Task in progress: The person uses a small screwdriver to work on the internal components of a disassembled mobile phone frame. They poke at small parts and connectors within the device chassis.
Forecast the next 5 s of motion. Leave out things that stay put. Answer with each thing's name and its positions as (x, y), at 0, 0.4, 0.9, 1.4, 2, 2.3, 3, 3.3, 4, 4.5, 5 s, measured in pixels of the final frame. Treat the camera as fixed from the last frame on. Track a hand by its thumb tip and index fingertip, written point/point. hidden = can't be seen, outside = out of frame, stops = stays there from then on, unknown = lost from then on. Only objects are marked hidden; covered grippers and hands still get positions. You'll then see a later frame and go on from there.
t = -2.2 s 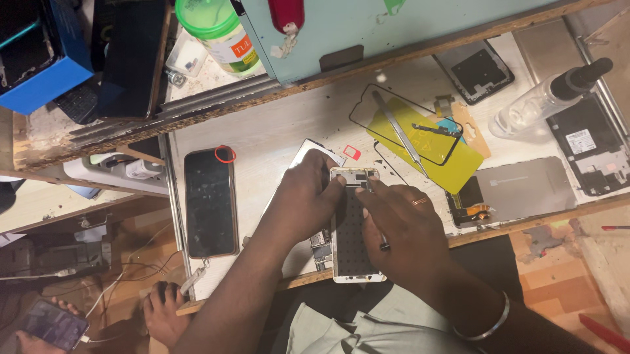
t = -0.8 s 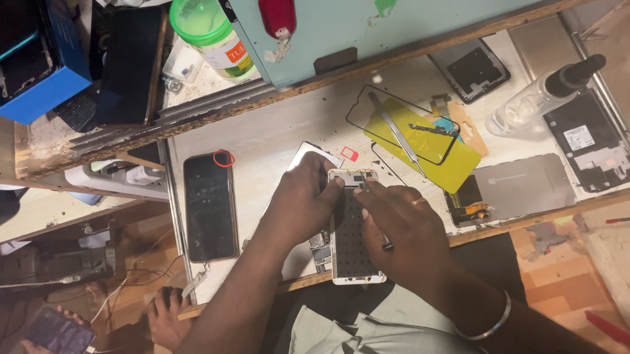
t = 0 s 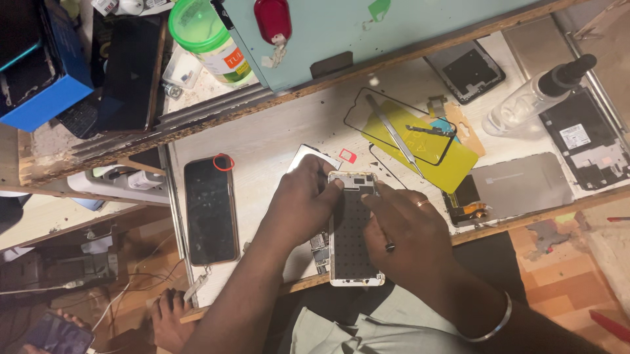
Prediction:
white phone frame: (355, 229) (349, 231) (349, 232) (348, 236) (343, 237) (339, 230) (332, 228) stops
small metal screwdriver: (381, 221) (387, 220) (390, 219) (390, 225) (414, 203) (411, 200) (388, 209) (389, 209) (423, 196) (420, 198) (409, 198)
right hand: (375, 223)/(367, 197) (380, 223)/(373, 199) (383, 218)/(375, 196) (381, 221)/(373, 200) (396, 204)/(389, 191) (396, 202)/(396, 186) (371, 225)/(365, 198) (374, 213)/(369, 194) (410, 198)/(412, 185) (407, 201)/(409, 189) (397, 204)/(397, 189)

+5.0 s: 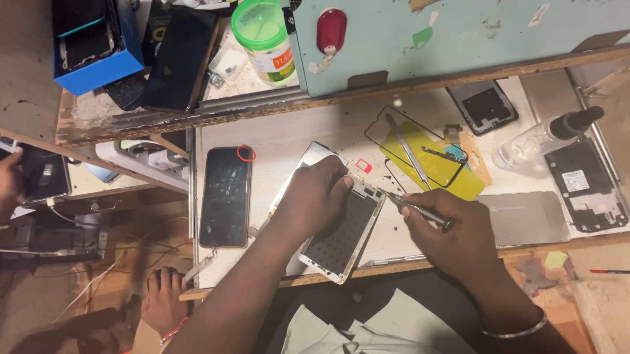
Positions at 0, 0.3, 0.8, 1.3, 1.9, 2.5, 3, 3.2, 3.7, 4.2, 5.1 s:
white phone frame: (344, 227) (343, 228) (343, 229) (344, 230) (341, 232) (340, 234) (341, 235) (341, 235) (343, 235) (346, 241) (345, 226)
small metal screwdriver: (418, 208) (424, 212) (418, 210) (419, 212) (408, 218) (405, 223) (408, 227) (404, 224) (409, 226) (416, 222) (410, 207)
left hand: (350, 179)/(342, 179) (351, 178)/(343, 177) (352, 181)/(345, 181) (354, 180)/(345, 180) (354, 189)/(344, 185) (355, 191)/(344, 188) (358, 192)/(348, 190) (357, 191)/(348, 189) (359, 192)/(347, 190) (359, 200)/(355, 195) (349, 203)/(355, 189)
right hand: (406, 212)/(408, 199) (413, 212)/(415, 203) (407, 213)/(409, 202) (408, 215)/(406, 203) (396, 217)/(392, 202) (391, 219)/(389, 206) (396, 223)/(394, 212) (391, 220)/(387, 208) (395, 222)/(390, 210) (406, 220)/(406, 210) (395, 200)/(396, 192)

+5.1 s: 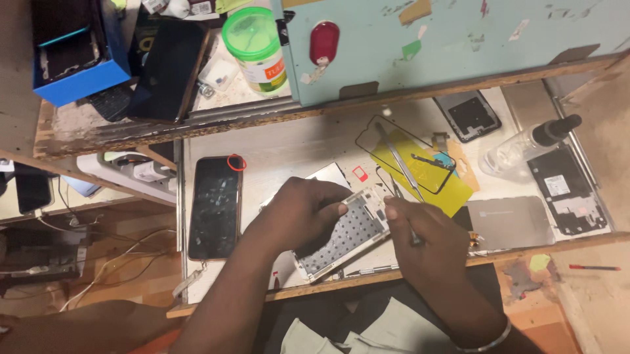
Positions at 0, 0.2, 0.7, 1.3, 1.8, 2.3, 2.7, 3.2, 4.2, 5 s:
small metal screwdriver: (405, 214) (406, 217) (388, 225) stops
left hand: (344, 211)/(350, 197) (343, 206)/(352, 188) (349, 195)/(354, 183) (348, 200)/(352, 186) (347, 196)/(351, 184) (347, 199)/(352, 186) stops
right hand: (390, 207)/(390, 199) (397, 215)/(401, 190) (378, 224)/(378, 199) (376, 223)/(374, 200) (380, 221)/(377, 200) (380, 220)/(379, 198) (376, 220)/(374, 201) stops

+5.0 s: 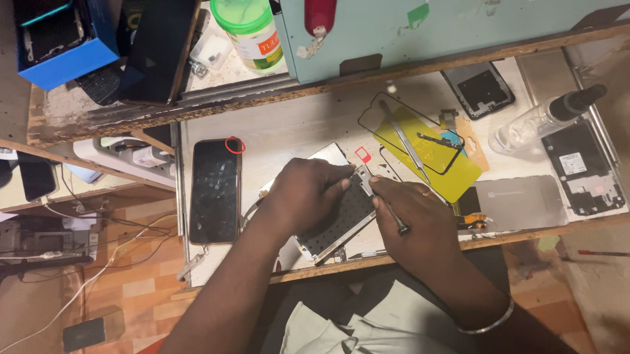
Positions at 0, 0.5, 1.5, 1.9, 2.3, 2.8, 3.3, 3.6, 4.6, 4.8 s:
small metal screwdriver: (388, 206) (394, 215) (395, 212) (410, 219) (407, 215) (417, 208) (408, 211) (409, 212) (401, 218) (404, 222)
left hand: (348, 184)/(353, 170) (348, 182)/(353, 168) (349, 184)/(353, 171) (344, 177)/(349, 163) stops
right hand: (377, 202)/(374, 181) (388, 208)/(386, 196) (386, 205)/(384, 192) (400, 210)/(398, 198) (396, 207)/(394, 194) (405, 204)/(410, 187) (398, 210)/(399, 194) (397, 209)/(399, 194) (393, 213)/(392, 199) (397, 214)/(395, 202)

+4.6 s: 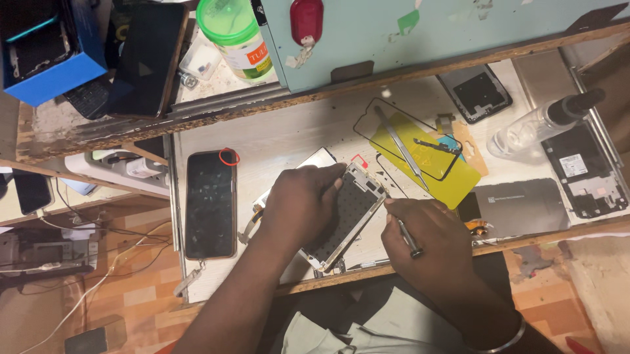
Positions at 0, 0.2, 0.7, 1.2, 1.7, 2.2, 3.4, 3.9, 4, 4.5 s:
left hand: (339, 184)/(343, 168) (339, 183)/(342, 167) (340, 186)/(346, 170) (340, 185)/(346, 169) (341, 183)/(342, 167) (343, 182)/(346, 167) (356, 190)/(348, 160) stops

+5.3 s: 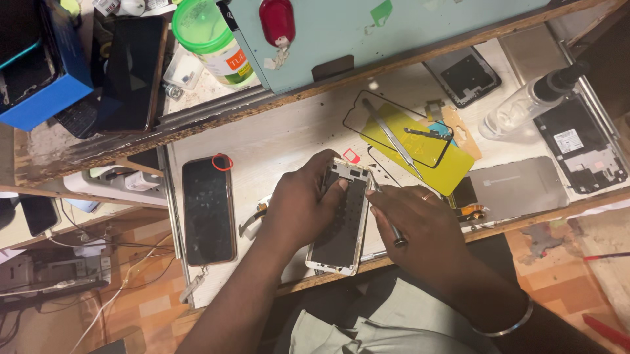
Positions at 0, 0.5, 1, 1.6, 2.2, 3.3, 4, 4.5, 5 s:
white phone frame: (340, 218) (340, 228) (343, 229) stops
small metal screwdriver: (386, 213) (388, 213) (375, 215) (374, 223) (374, 221) (377, 219) (380, 225) (375, 216) (373, 217)
left hand: (342, 183)/(332, 156) (333, 175)/(325, 174) (334, 174)/(328, 171) (337, 175)/(329, 173) (337, 175)/(331, 173) (337, 175)/(331, 173) (330, 170)/(323, 169) stops

